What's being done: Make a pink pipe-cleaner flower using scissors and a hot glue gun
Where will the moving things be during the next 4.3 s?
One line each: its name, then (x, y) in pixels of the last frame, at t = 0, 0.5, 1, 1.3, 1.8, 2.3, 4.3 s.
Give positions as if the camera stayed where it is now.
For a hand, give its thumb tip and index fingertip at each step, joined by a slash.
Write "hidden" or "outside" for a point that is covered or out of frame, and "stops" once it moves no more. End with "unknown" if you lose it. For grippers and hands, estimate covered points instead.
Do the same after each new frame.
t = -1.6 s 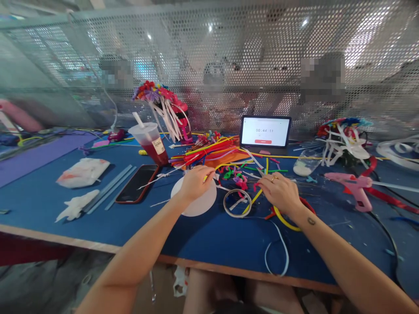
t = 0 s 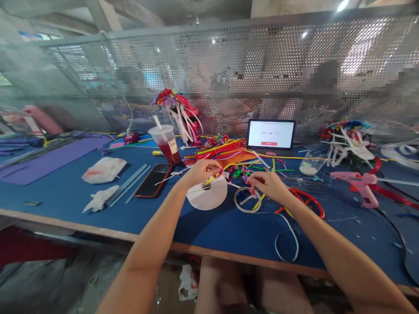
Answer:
pink hot glue gun: (360, 184) (360, 184) (360, 184) (360, 184) (360, 184) (360, 184) (400, 181)
pink pipe-cleaner flower: (211, 171) (217, 188) (215, 189) (214, 190) (211, 191) (245, 170) (236, 175)
thin white strip: hidden hidden hidden hidden hidden (233, 189) (249, 204)
left hand: (223, 172)/(224, 174) (217, 187)/(219, 190) (218, 187)/(215, 192) (217, 189)/(215, 193) (213, 190)/(213, 194) (249, 171)/(244, 174) (240, 174)/(235, 175)
right hand: (247, 180)/(247, 187) (250, 176)/(251, 185) (282, 182)/(279, 189) (291, 182)/(286, 189) (290, 188)/(285, 192) (284, 190)/(280, 196) (371, 186)/(370, 192)

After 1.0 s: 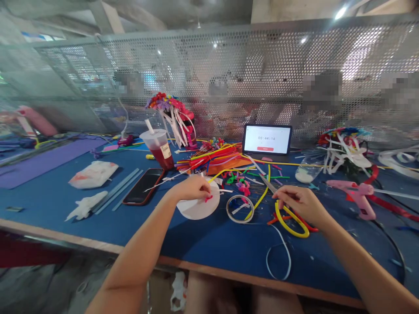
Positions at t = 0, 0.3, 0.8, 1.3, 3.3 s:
pink hot glue gun: (356, 194) (356, 194) (356, 194) (356, 194) (398, 194)
pink pipe-cleaner flower: (208, 197) (208, 198) (204, 198) (240, 177) (231, 182)
thin white strip: hidden hidden hidden (224, 199) (241, 215)
left hand: (210, 195)/(207, 200) (208, 197)/(207, 201) (204, 198)/(205, 202) (242, 180)/(236, 183) (233, 182)/(228, 182)
right hand: (276, 192)/(273, 199) (285, 193)/(280, 199) (284, 198)/(280, 202) (278, 201)/(275, 206) (368, 198)/(368, 204)

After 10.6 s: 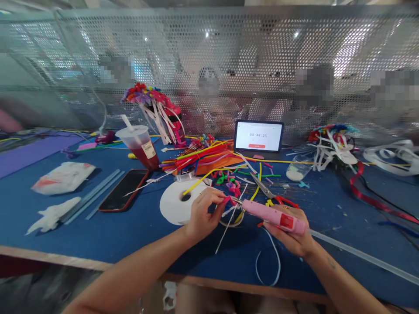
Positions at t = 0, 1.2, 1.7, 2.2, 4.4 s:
left hand: (225, 203)/(225, 205) (220, 196)/(217, 199) (223, 200)/(221, 203) (222, 198)/(218, 202) (227, 197)/(223, 201)

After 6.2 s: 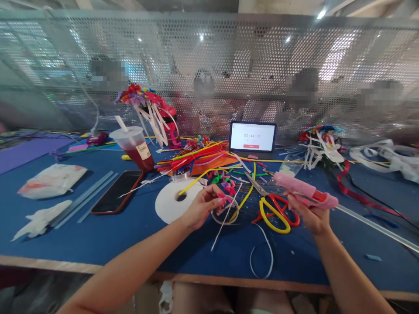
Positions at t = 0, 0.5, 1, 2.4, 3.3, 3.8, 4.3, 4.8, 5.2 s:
pink hot glue gun: (306, 191) (344, 188) (333, 185) (327, 187) stops
pink pipe-cleaner flower: (224, 201) (219, 192) (216, 188) (210, 189) (212, 191) (212, 193) (215, 195) (218, 200) (216, 201)
thin white strip: (226, 217) (226, 217) (226, 217) (228, 195) (226, 200) (226, 202) (232, 199) stops
left hand: (226, 200)/(219, 200) (223, 192)/(217, 189) (219, 187)/(213, 187) (210, 192)/(210, 191) (211, 195)/(209, 197) (213, 197)/(209, 199) (211, 196)/(214, 189) (216, 196)/(224, 197) (216, 195)/(223, 200)
right hand: (288, 197)/(283, 195) (331, 189)/(335, 201) (337, 202)/(347, 205) (231, 200)/(232, 207) (229, 206)/(231, 211) (228, 208)/(229, 214) (236, 202)/(235, 205) stops

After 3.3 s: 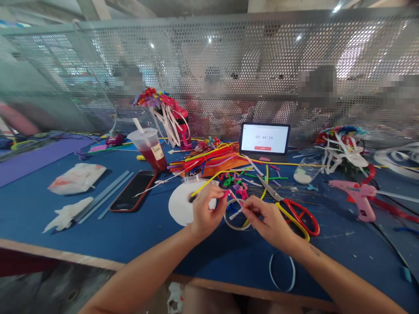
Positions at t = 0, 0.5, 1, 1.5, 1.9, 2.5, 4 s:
pink pipe-cleaner flower: (227, 194) (227, 196) (229, 198) (231, 203) (230, 204) (231, 206) (236, 209)
left hand: (225, 198)/(224, 199) (227, 200)/(224, 202) (226, 198)/(228, 191) (231, 198)/(239, 200) (230, 198)/(237, 203) (231, 200)/(237, 204) (237, 207)/(242, 209)
right hand: (244, 210)/(246, 215) (243, 211)/(244, 217) (251, 206)/(249, 208) (253, 206)/(251, 209) (253, 208)/(250, 206) (255, 208)/(247, 206) (249, 207)/(248, 208)

